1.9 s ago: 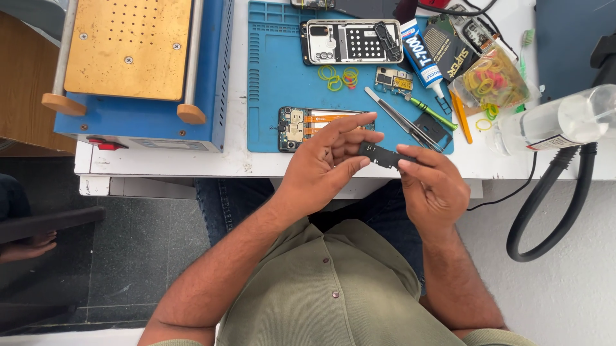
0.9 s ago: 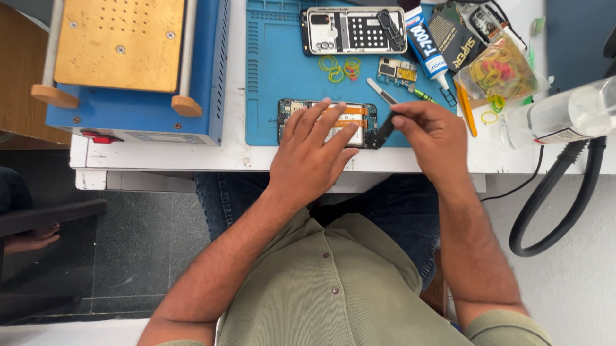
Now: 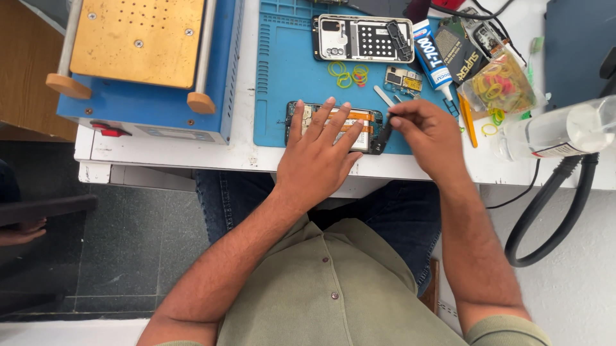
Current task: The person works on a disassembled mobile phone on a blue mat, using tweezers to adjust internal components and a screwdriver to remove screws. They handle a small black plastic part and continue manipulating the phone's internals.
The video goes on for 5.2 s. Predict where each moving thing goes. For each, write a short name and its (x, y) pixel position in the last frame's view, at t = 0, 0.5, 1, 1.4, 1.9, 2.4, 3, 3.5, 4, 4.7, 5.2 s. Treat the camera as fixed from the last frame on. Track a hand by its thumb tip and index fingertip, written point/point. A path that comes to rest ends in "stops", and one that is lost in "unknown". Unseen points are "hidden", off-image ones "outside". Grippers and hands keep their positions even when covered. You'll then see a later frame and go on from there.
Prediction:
black plastic speaker cover: (384, 135) (409, 149) (409, 179) (411, 180) (395, 194) (394, 191) (388, 196) (371, 204) (372, 190) (445, 104) (443, 103)
tiny black square part: hidden hidden hidden hidden hidden hidden hidden hidden hidden (340, 191) (358, 196)
left hand: (360, 156)/(358, 124) (359, 155)/(356, 127) (381, 171)/(389, 156) (386, 185)/(391, 166) (372, 196)/(374, 182) (369, 190)/(375, 174) (367, 203)/(372, 190) (357, 215)/(359, 204) (340, 191)/(345, 188) (332, 193)/(341, 182) (348, 196)/(359, 185)
right hand: (394, 121)/(391, 111) (429, 146)/(431, 140) (426, 185)/(429, 189) (423, 184)/(428, 189) (407, 199)/(407, 203) (405, 198)/(406, 202) (400, 199)/(400, 202) (387, 201)/(384, 198) (396, 189)/(400, 181) (460, 108)/(467, 93) (362, 209)/(366, 191)

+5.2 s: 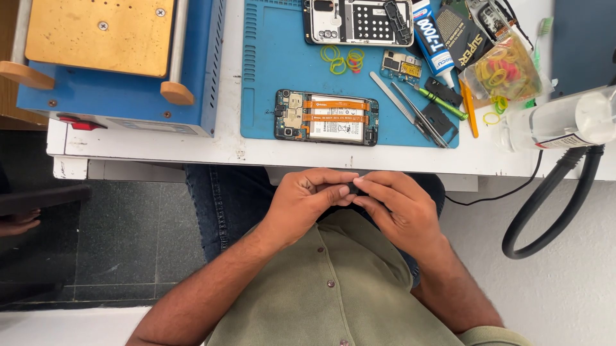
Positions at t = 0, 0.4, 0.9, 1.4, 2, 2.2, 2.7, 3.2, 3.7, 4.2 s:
tiny black square part: (353, 188) (361, 196) (361, 197) (366, 187) (363, 188) (365, 192) (366, 194) (355, 192) (358, 194) (371, 197)
left hand: (343, 188)/(354, 177) (352, 198)/(357, 172) (354, 198)/(359, 185) (356, 196)/(361, 189) (354, 191)/(356, 189) (358, 197)/(357, 194) (359, 206)/(366, 179) (349, 197)/(354, 185) (352, 200)/(352, 193) (362, 200)/(361, 195)
right hand: (357, 202)/(361, 183) (362, 203)/(367, 190) (360, 210)/(365, 197) (371, 191)/(371, 184) (370, 194)/(367, 189) (370, 197)/(370, 193) (381, 191)/(381, 197) (374, 190)/(365, 190) (364, 200)/(365, 194) (374, 203)/(377, 196)

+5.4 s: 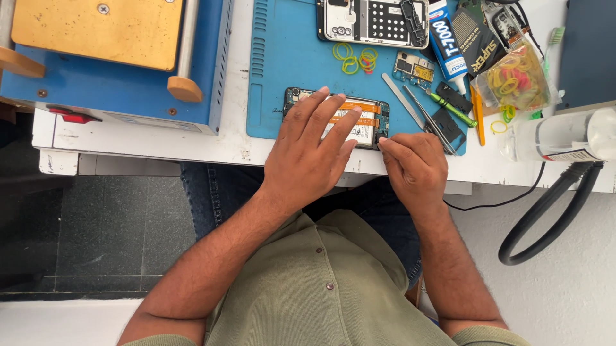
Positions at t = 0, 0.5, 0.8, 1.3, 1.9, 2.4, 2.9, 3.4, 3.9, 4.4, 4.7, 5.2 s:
left hand: (353, 144)/(356, 110) (352, 143)/(355, 111) (353, 142)/(355, 110) (353, 142)/(356, 113) (359, 175)/(371, 134) (352, 188)/(361, 138) (358, 181)/(355, 134) (359, 182)/(356, 139) (359, 179)/(361, 117) (359, 173)/(364, 110) (358, 176)/(365, 109) (368, 174)/(357, 106)
right hand: (381, 145)/(383, 140) (381, 146)/(383, 141) (381, 147)/(384, 141) (383, 151)/(382, 139) (370, 165)/(377, 142) (360, 166)/(368, 148) (360, 163)/(370, 143) (349, 170)/(368, 143) (343, 170)/(372, 129) (345, 166)/(369, 130) (346, 166)/(368, 136) (351, 162)/(364, 138)

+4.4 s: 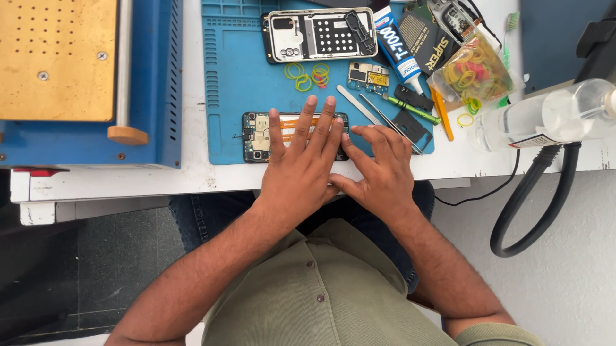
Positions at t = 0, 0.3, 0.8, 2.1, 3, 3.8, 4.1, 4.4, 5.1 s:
black plastic speaker module: (360, 33) (360, 33) (360, 33) (360, 33) (358, 28) (367, 83) (359, 100) (374, 115) (364, 107)
left hand: (343, 181)/(336, 120) (342, 184)/(337, 119) (349, 182)/(329, 117) (306, 183)/(277, 111) (314, 164)/(285, 109) (309, 162)/(279, 112) (307, 160)/(278, 113) (305, 158)/(278, 114) (302, 154)/(279, 117)
right hand: (326, 177)/(345, 138) (327, 176)/(343, 144) (332, 172)/(340, 147) (331, 168)/(343, 146) (357, 33)/(372, 23) (385, 85)/(366, 69) (359, 117)/(365, 70) (385, 88)/(370, 81) (375, 119)/(370, 100)

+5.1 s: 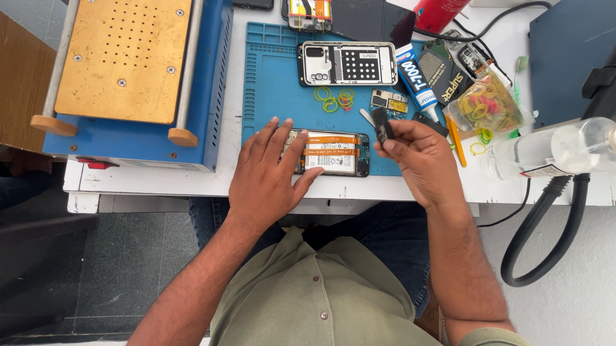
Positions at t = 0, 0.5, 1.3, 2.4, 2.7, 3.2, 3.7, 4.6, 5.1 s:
black plastic speaker module: (383, 129) (396, 152) (368, 153) (367, 152) (368, 153) (368, 152) (366, 153) (360, 157) (359, 156)
left hand: (319, 170)/(301, 134) (329, 185)/(327, 160) (356, 192)/(353, 171) (358, 192)/(360, 168) (359, 193)/(361, 168) (363, 196)/(363, 165) (360, 184)/(360, 167) (349, 178)/(350, 163) (350, 177)/(354, 150)
right hand: (390, 142)/(387, 125) (409, 143)/(412, 129) (377, 140)/(373, 130) (368, 159)/(370, 133) (372, 175)/(371, 135) (377, 174)/(373, 137) (373, 174)/(370, 148) (356, 192)/(360, 175) (357, 179)/(361, 173)

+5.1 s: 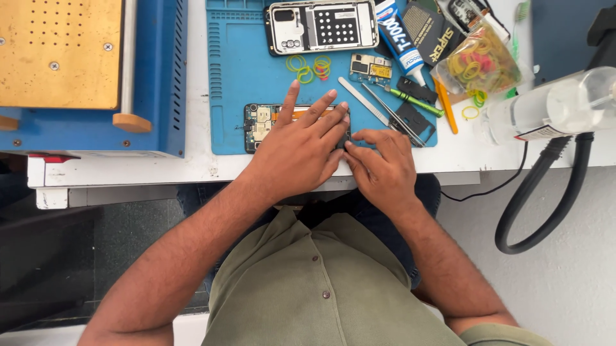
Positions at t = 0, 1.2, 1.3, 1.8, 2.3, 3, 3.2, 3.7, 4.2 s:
green screwdriver: (414, 101) (429, 79) (430, 78) (462, 126) (418, 126) stops
left hand: (339, 152)/(341, 123) (357, 147)/(355, 115) (357, 146)/(356, 113) (357, 145)/(355, 118) (357, 149)/(355, 120) (315, 68)/(320, 68) (305, 32)/(307, 35) (296, 32)/(297, 28) (298, 38)/(299, 30)
right hand: (346, 154)/(349, 147) (418, 84)/(419, 79) (433, 81)/(435, 74) (477, 109)/(479, 91) (398, 122)/(394, 114) (384, 125)/(394, 108) stops

